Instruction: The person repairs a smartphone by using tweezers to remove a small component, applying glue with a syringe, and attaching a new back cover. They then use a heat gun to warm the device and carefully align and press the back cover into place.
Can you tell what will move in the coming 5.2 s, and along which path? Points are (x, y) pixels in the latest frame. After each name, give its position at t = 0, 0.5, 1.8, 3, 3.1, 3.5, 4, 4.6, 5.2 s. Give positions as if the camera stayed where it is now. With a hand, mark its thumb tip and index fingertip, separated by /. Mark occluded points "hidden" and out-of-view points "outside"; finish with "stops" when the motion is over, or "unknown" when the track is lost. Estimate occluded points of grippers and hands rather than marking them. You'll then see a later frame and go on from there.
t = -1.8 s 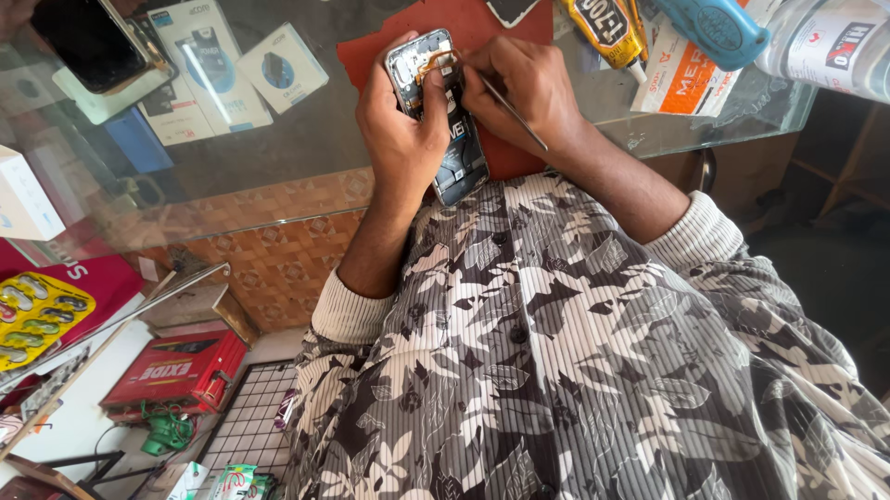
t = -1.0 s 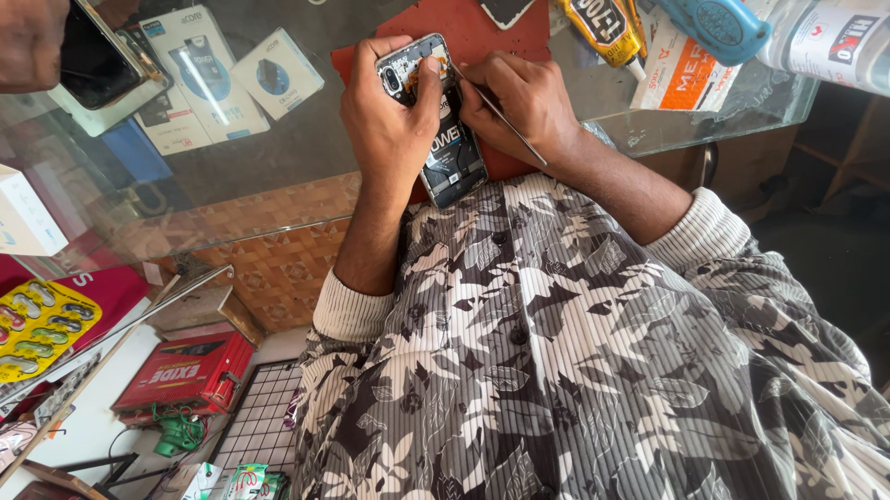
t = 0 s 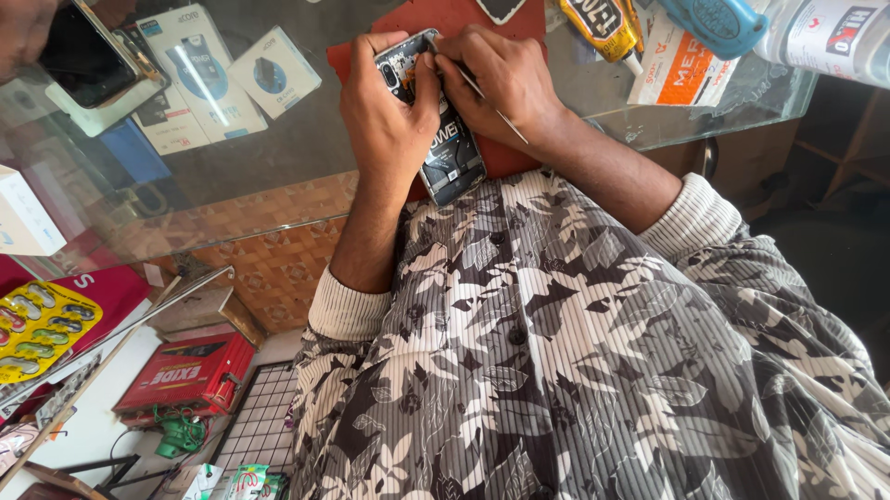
opened smartphone: (434, 118) (437, 119) (446, 114) (448, 115) (449, 115) (448, 122) (445, 113) (462, 113) (472, 114)
metal tweezers: (487, 99) (480, 90) (521, 101) (519, 104) (517, 103) (507, 107) (516, 94) (559, 80) (551, 100)
left hand: (425, 55)/(402, 40) (423, 70)/(402, 40) (404, 56)/(404, 34) (405, 32)/(405, 33) (404, 35)/(402, 38) (404, 28)/(392, 49) (366, 32)/(366, 50) (402, 55)/(396, 38) (386, 31)/(387, 50)
right hand: (425, 55)/(435, 43) (412, 77)/(410, 49) (446, 79)/(464, 55) (445, 83)/(456, 50) (445, 86)/(454, 50) (446, 89)/(450, 49) (456, 83)/(465, 61) (492, 65)/(485, 49) (488, 82)/(496, 62)

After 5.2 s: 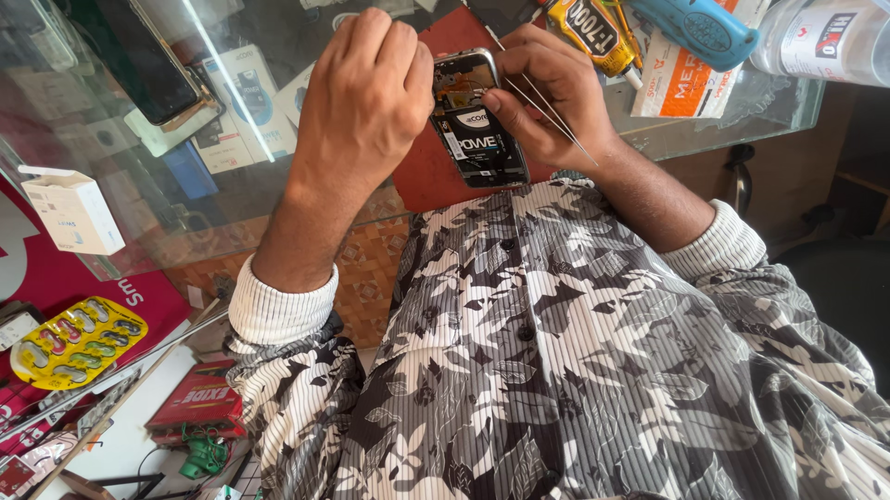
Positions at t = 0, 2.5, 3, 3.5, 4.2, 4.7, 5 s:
opened smartphone: (474, 122) (480, 88) (486, 85) (495, 76) (482, 89) stops
metal tweezers: (548, 111) hidden (576, 21) stops
yellow T-7000 glue tube: (591, 28) (591, 28) (591, 28) (591, 28) outside (538, 166) (525, 156)
small white glue cap: (634, 79) (634, 79) (634, 79) (659, 38) outside (475, 140) (452, 164)
left hand: (398, 53)/(399, 67) (480, 130)/(396, 78) (490, 127)/(411, 110) (492, 125)/(412, 62) (482, 124)/(412, 43) (485, 169)/(495, 129) (475, 179)/(463, 149)

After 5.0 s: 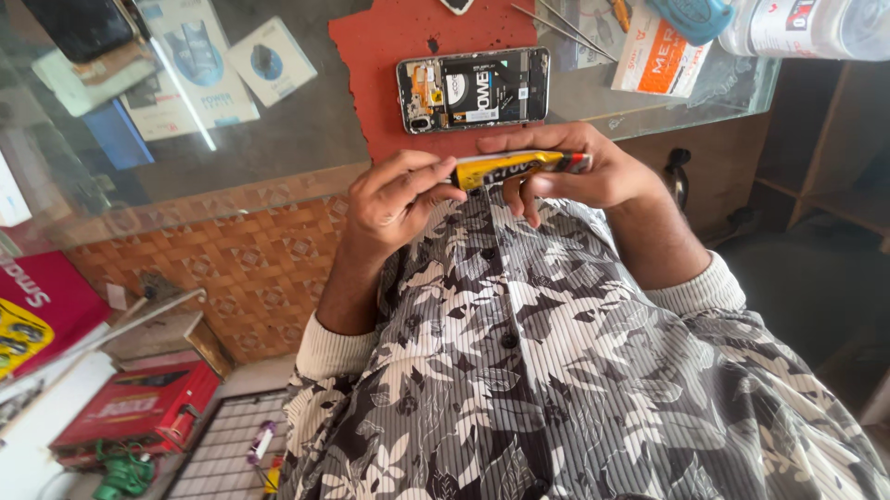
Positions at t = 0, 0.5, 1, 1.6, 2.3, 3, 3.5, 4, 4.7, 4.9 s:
yellow T-7000 glue tube: (512, 168) (519, 117) (450, 106) (448, 104) (442, 121) (444, 147) (449, 156) (465, 151) (494, 144) (503, 141)
small white glue cap: (439, 172) (351, 167) (392, 151) (390, 155) (396, 154) (396, 153) stops
left hand: (460, 187)/(452, 158) (340, 157)/(356, 192) (382, 139)/(393, 169) (380, 142)/(390, 176) (385, 144)/(397, 173) (386, 143)/(397, 171) (386, 142)/(398, 169) (385, 138)/(394, 169) stops
right hand: (542, 172)/(493, 138) (534, 118)/(515, 108) (484, 108)/(451, 85) (486, 116)/(445, 84) (485, 128)/(442, 99) (481, 145)/(442, 125) (486, 156)/(447, 135) (502, 155)/(466, 133) (530, 147)/(499, 129) (537, 147)/(506, 126)

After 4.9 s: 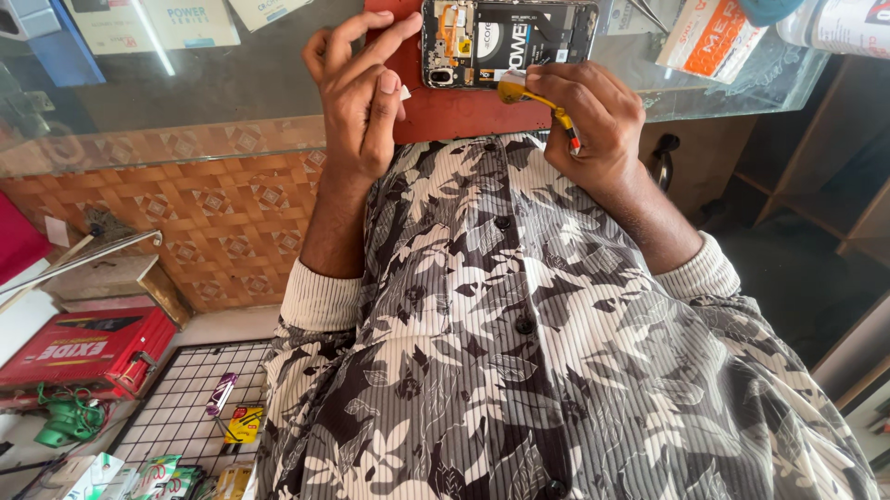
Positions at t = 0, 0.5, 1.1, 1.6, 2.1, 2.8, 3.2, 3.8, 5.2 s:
yellow T-7000 glue tube: (540, 100) (560, 100) (590, 96) (608, 94) (618, 95) (642, 34) (638, 51) (628, 83) (498, 26)
left hand: (392, 75)/(393, 118) (388, 71)/(399, 106) (383, 67)/(408, 65) (380, 69)/(404, 40) (380, 67)/(403, 29) (389, 70)/(411, 69) (390, 72)/(403, 99) (390, 70)/(411, 78) (405, 78)/(406, 119)
right hand: (563, 111)/(536, 82) (584, 115)/(559, 79) (610, 111)/(592, 76) (624, 109)/(612, 75) (635, 117)/(625, 78) (650, 60)/(652, 16) (650, 79)/(648, 28) (641, 109)/(637, 63) (516, 33)/outside

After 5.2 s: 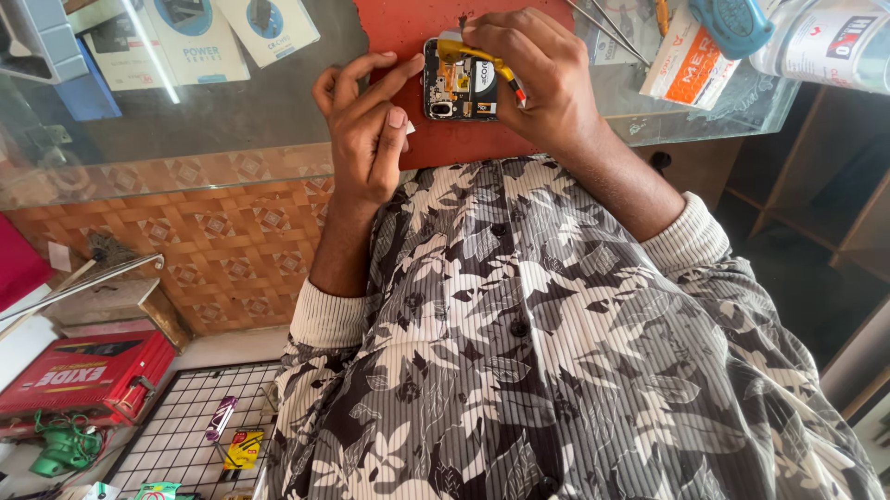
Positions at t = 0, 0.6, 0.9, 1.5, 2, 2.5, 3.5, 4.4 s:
yellow T-7000 glue tube: (487, 58) (510, 49) (526, 50) (558, 48) (580, 49) (605, 48) (635, 71) (503, 75)
small white glue cap: (409, 126) (411, 128) (410, 128) (410, 128) (406, 128) (403, 126) (405, 121) (485, 76)
left hand: (403, 108)/(405, 144) (404, 109)/(405, 145) (403, 110)/(407, 143) (402, 109)/(405, 142) (399, 109)/(404, 141) (396, 108)/(398, 147) (397, 101)/(411, 116) (467, 84)/(504, 95)
right hand: (504, 64)/(475, 32) (537, 65)/(508, 30) (547, 66)/(524, 32) (574, 64)/(557, 29) (594, 58)/(581, 31) (617, 62)/(610, 29) (642, 85)/(637, 52) (502, 170)/(527, 79)

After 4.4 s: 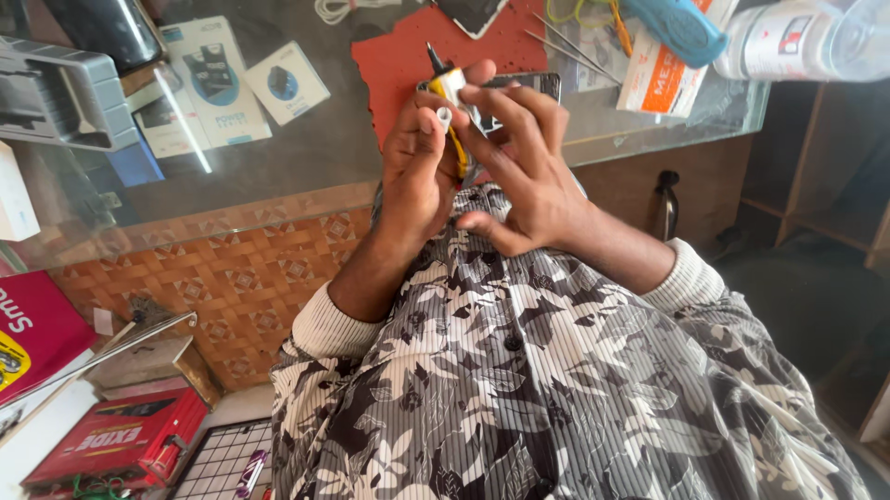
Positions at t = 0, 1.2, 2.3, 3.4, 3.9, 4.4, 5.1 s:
yellow T-7000 glue tube: (455, 114) (455, 189) (446, 161) (572, 38) stops
small white glue cap: (444, 117) (532, 190) hidden hidden hidden (612, 64) (612, 64)
black phone back cover: (471, 12) (471, 12) (471, 12) hidden hidden (448, 21) (482, 188)
left hand: (428, 124)/(463, 132) (510, 150)/(461, 147) (523, 146)/(475, 145) unknown
right hand: (467, 195)/(477, 116) (520, 185)/(531, 180) (504, 164)/(530, 159) (629, 43)/(636, 61) (482, 78)/(499, 32) (481, 41)/(487, 13) (514, 193)/(513, 192)

